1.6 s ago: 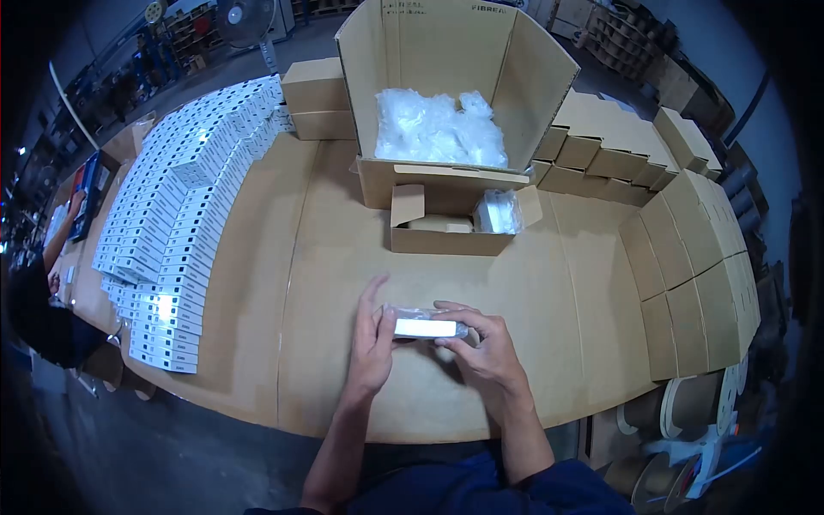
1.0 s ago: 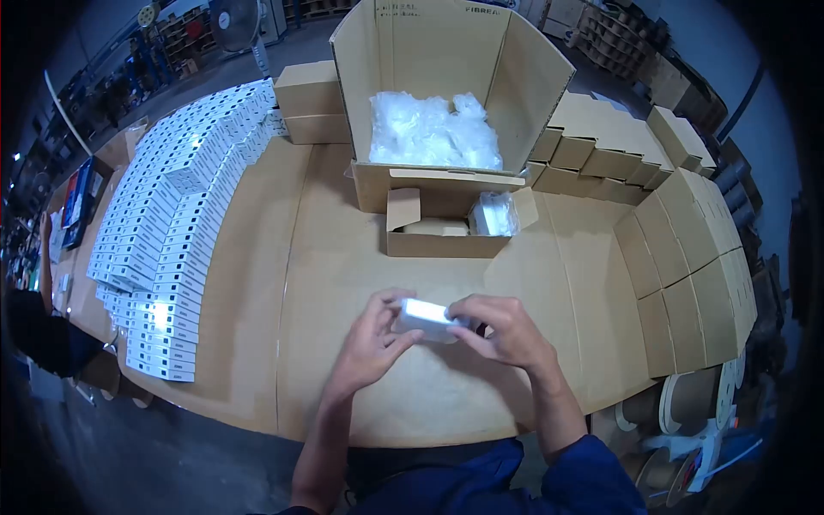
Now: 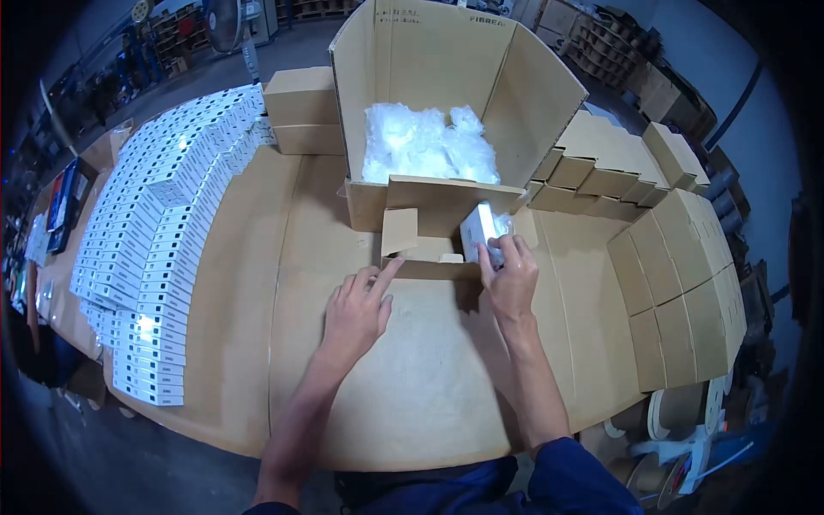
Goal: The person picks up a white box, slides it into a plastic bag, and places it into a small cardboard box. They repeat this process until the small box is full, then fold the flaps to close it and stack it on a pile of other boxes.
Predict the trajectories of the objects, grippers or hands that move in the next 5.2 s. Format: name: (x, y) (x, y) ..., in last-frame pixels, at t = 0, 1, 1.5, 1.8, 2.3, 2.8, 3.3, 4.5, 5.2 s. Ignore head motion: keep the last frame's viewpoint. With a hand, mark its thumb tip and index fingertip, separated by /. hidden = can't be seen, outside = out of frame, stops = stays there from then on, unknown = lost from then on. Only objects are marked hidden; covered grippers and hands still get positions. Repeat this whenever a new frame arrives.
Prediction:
white box with logo: hidden hidden (172, 182) (166, 187) (203, 201) (492, 118) (487, 100) (555, 107) (493, 298)
clear plastic bag: hidden hidden hidden hidden hidden hidden hidden (507, 93) (440, 335)
left hand: (386, 301)/(397, 259) (204, 263)/(181, 229) (164, 203)/(156, 172) (159, 206)/(159, 188) (198, 240)/(196, 215) (408, 124)/(408, 113) (409, 102)/(409, 95) (415, 40)/(400, 61) (423, 318)/(407, 327)
right hand: (482, 246)/(493, 245) (313, 274)/(290, 235) (198, 189)/(177, 166) (198, 186)/(178, 168) (206, 191)/(206, 183) (486, 131)/(470, 122) (459, 117)/(467, 96) (546, 125)/(538, 135) (478, 331)/(475, 324)

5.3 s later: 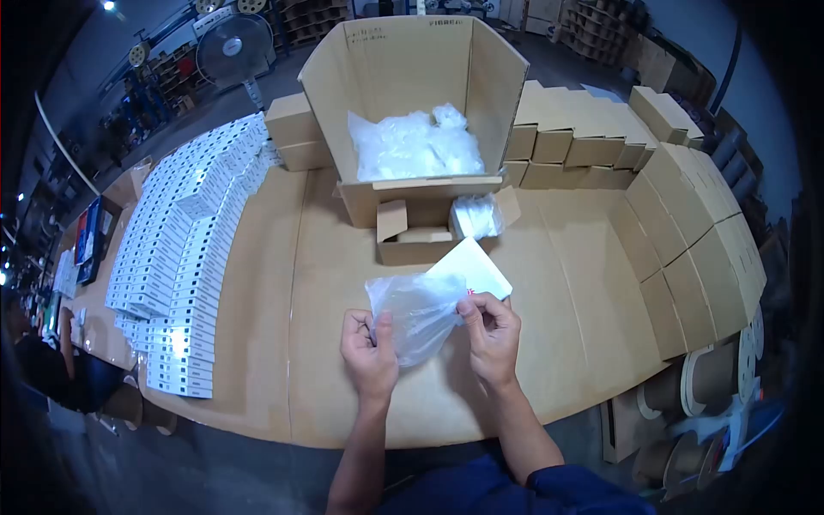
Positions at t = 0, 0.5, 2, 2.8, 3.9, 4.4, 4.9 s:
white box with logo: (470, 276) (459, 316) (473, 321) (438, 291) (418, 330) (420, 345) (426, 345)
clear plastic bag: (415, 315) (411, 336) (411, 332) (434, 358) (420, 350) (420, 345) (422, 343)
left hand: (382, 313)/(374, 328) (376, 334)/(363, 326) (436, 360)/(403, 313) (443, 380)/(421, 349) (384, 344)/(400, 331) (383, 345)/(397, 319) (405, 344)/(410, 326)
right hand: (459, 303)/(454, 309) (437, 347)/(447, 339) (455, 354)/(461, 346) (457, 304)/(484, 278) (457, 322)/(454, 307) (459, 333)/(455, 329) (436, 353)/(439, 326)

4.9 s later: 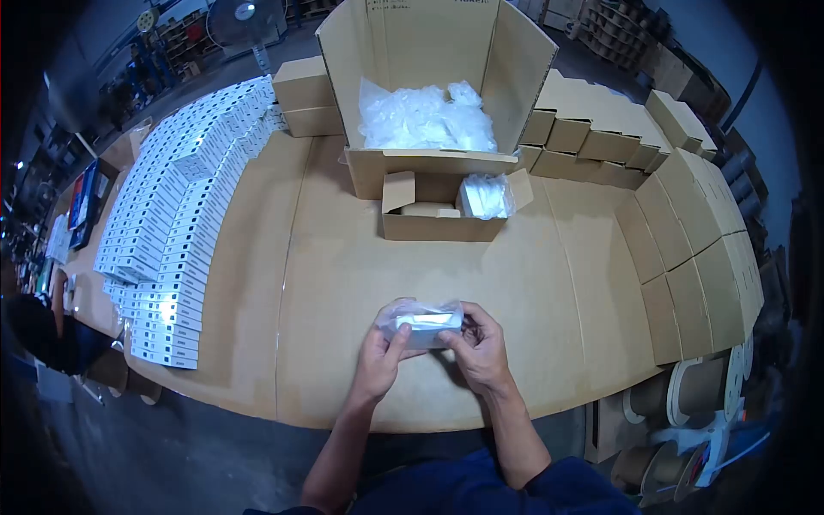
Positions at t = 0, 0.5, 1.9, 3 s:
white box with logo: (426, 326) (420, 329) (461, 225) (463, 193)
clear plastic bag: (422, 323) (420, 325) (461, 225) (463, 193)
left hand: (405, 323)/(410, 304) (388, 316)/(407, 319) (385, 278)/(374, 227) (383, 257)/(391, 214)
right hand: (436, 335)/(441, 307) (450, 336)/(444, 327) (483, 246)/(487, 236) (466, 207)/(471, 211)

